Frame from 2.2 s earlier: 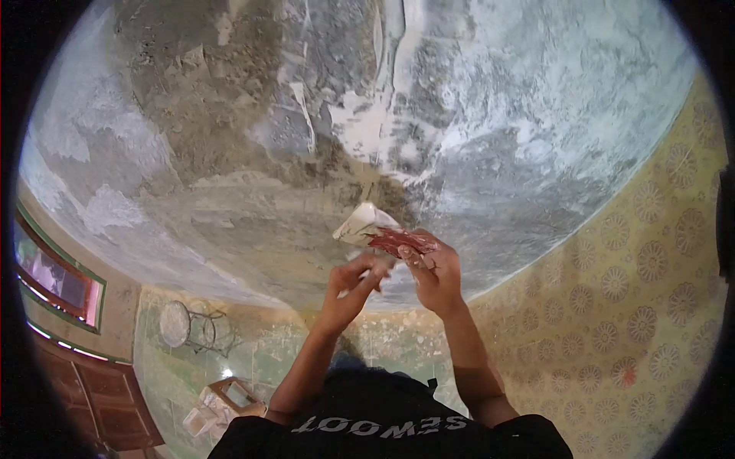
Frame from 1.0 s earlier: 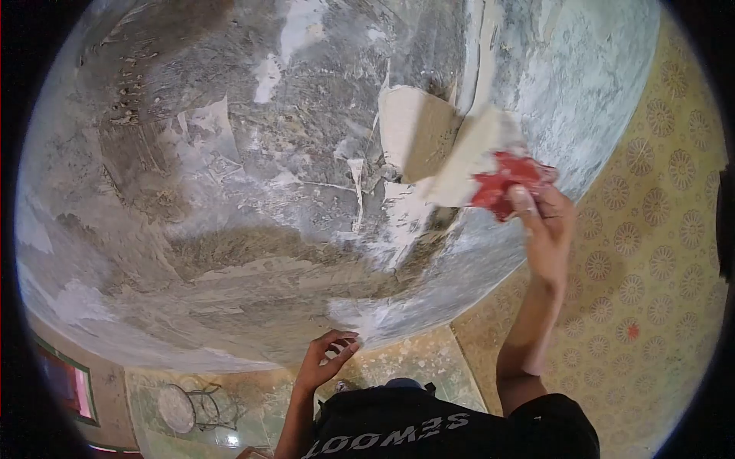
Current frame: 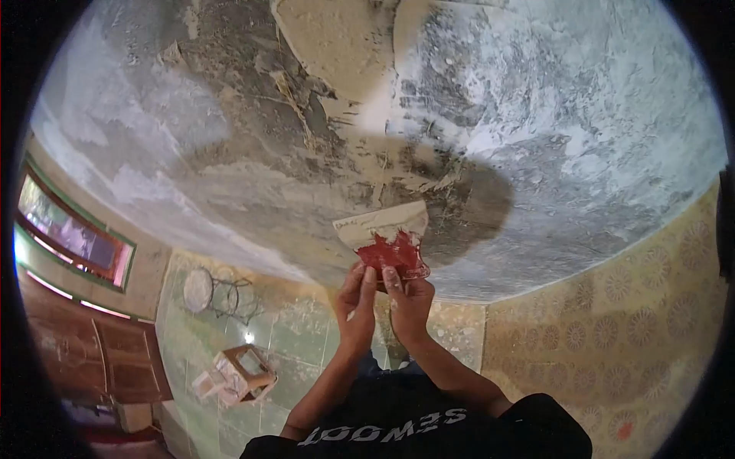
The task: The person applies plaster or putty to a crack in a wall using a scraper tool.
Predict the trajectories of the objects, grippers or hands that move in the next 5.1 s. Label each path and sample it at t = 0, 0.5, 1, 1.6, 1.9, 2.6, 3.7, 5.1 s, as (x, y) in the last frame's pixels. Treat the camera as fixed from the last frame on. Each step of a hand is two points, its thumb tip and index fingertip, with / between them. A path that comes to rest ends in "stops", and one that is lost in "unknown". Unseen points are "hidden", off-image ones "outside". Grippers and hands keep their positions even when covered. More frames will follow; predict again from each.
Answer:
red plastic putty scraper: (386, 242) (388, 260) (393, 260) (383, 206) (393, 163) (351, 215) (266, 26) (348, 129)
left hand: (374, 277)/(380, 262) (356, 266)/(365, 275) (390, 269)/(394, 267) (346, 294)/(349, 270) (291, 307)/(297, 294) (312, 306)/(311, 273) (264, 33)/(259, 27) (321, 153)/(321, 128)
right hand: (389, 270)/(386, 262) (414, 299)/(422, 280) (411, 280)/(401, 266) (394, 219)/(393, 204) (406, 170)/(407, 147) (362, 232)/(362, 214) (502, 297)/(507, 276) (498, 300)/(504, 276)

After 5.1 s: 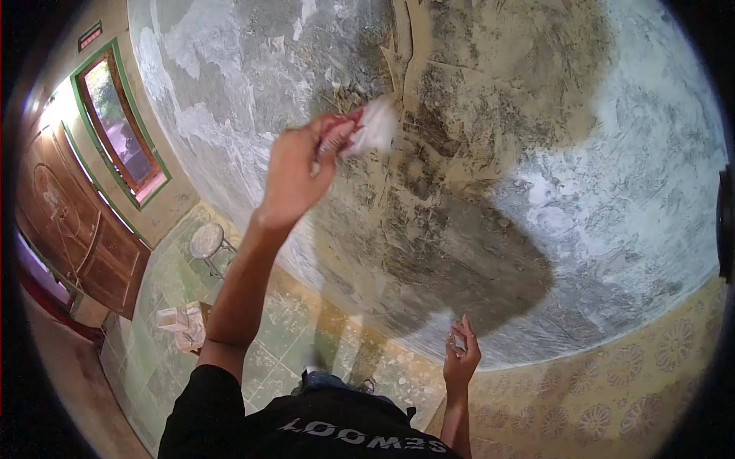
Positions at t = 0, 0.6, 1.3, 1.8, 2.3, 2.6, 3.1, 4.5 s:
red plastic putty scraper: (359, 127) (364, 108) (332, 120) (342, 151) (358, 161) (353, 167) (352, 185) (352, 169)
left hand: (338, 134)/(345, 122) (350, 100)/(348, 100) (320, 119)/(323, 119) (334, 153)/(337, 145) (342, 166)/(345, 154) (339, 175)/(344, 164) (340, 187)/(344, 182) (332, 169)/(337, 162)
right hand: (450, 336)/(464, 318) (466, 343)/(481, 327) (472, 336)/(487, 322) (462, 336)/(476, 320) (466, 351)/(484, 337) (452, 342)/(468, 326) (455, 347)/(470, 333) (445, 340)/(460, 322)

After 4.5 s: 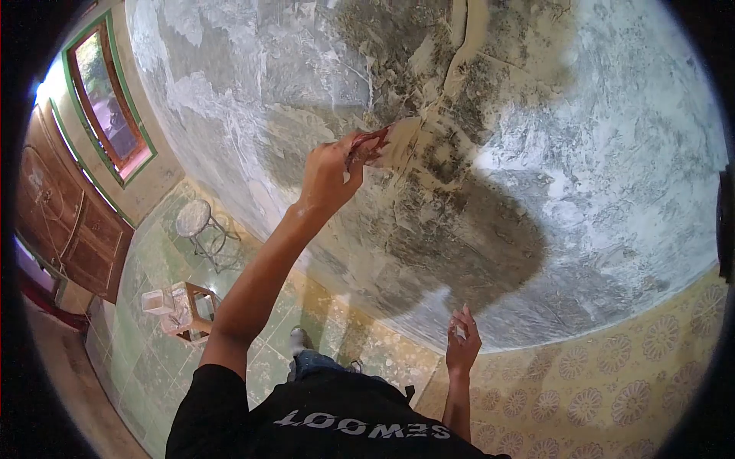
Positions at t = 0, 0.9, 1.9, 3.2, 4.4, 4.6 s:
red plastic putty scraper: (379, 147) (394, 118) (400, 263) (347, 238) (480, 100) (463, 85)
left hand: (359, 146)/(363, 139) (379, 121)/(386, 111) (384, 268)/(389, 263) (329, 239)/(342, 248) (316, 234)/(319, 244) (333, 234)/(333, 239)
right hand: (451, 322)/(465, 305) (457, 333)/(472, 317) (399, 301)/(412, 281) (351, 249)/(342, 246) (477, 117)/(492, 96) (456, 103)/(473, 81)

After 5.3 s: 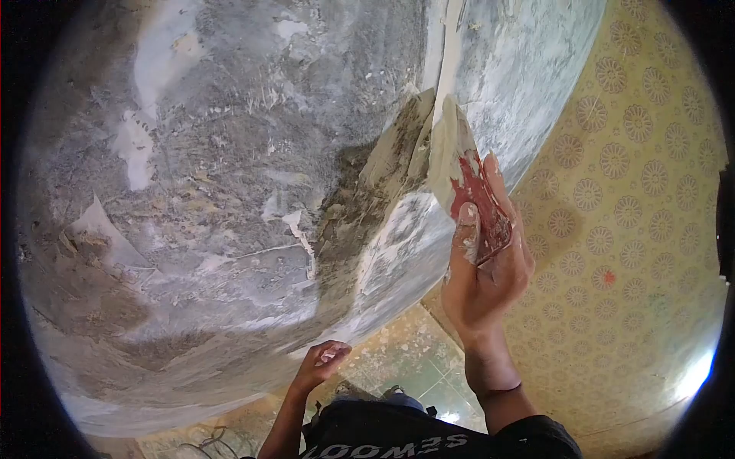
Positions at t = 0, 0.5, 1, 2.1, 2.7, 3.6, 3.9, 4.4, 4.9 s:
red plastic putty scraper: (469, 184) (452, 183) (441, 193) (418, 216) (409, 225) (394, 246) (390, 254) (386, 262) (380, 274)
left hand: (345, 354)/(349, 350) (340, 358)/(342, 353) (336, 362)/(338, 356) (339, 355)/(340, 355) (341, 356)/(341, 354) (338, 358)/(338, 357) stops
right hand: (464, 210)/(482, 164) (453, 219)/(460, 175) (441, 225)/(443, 186) (418, 248)/(414, 223) (407, 260)/(402, 232) (393, 278)/(386, 251) (385, 282)/(382, 260) (376, 288)/(374, 271) (378, 299)/(371, 284)

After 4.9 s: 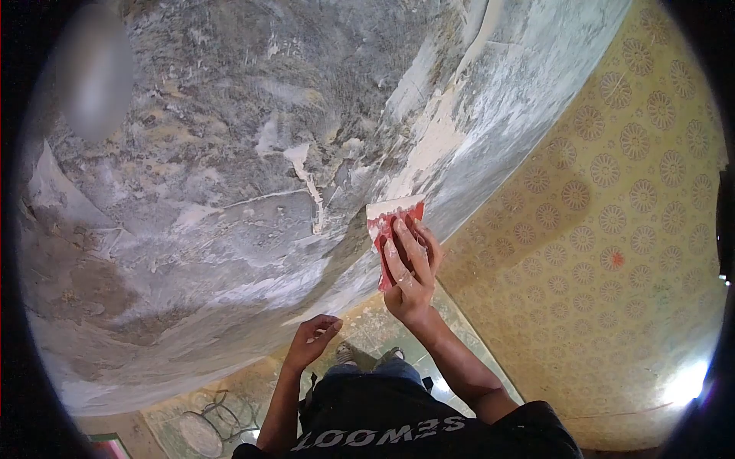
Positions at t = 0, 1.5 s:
red plastic putty scraper: (394, 231) (488, 191)
right hand: (391, 259)/(384, 242) (502, 202)/(504, 179)

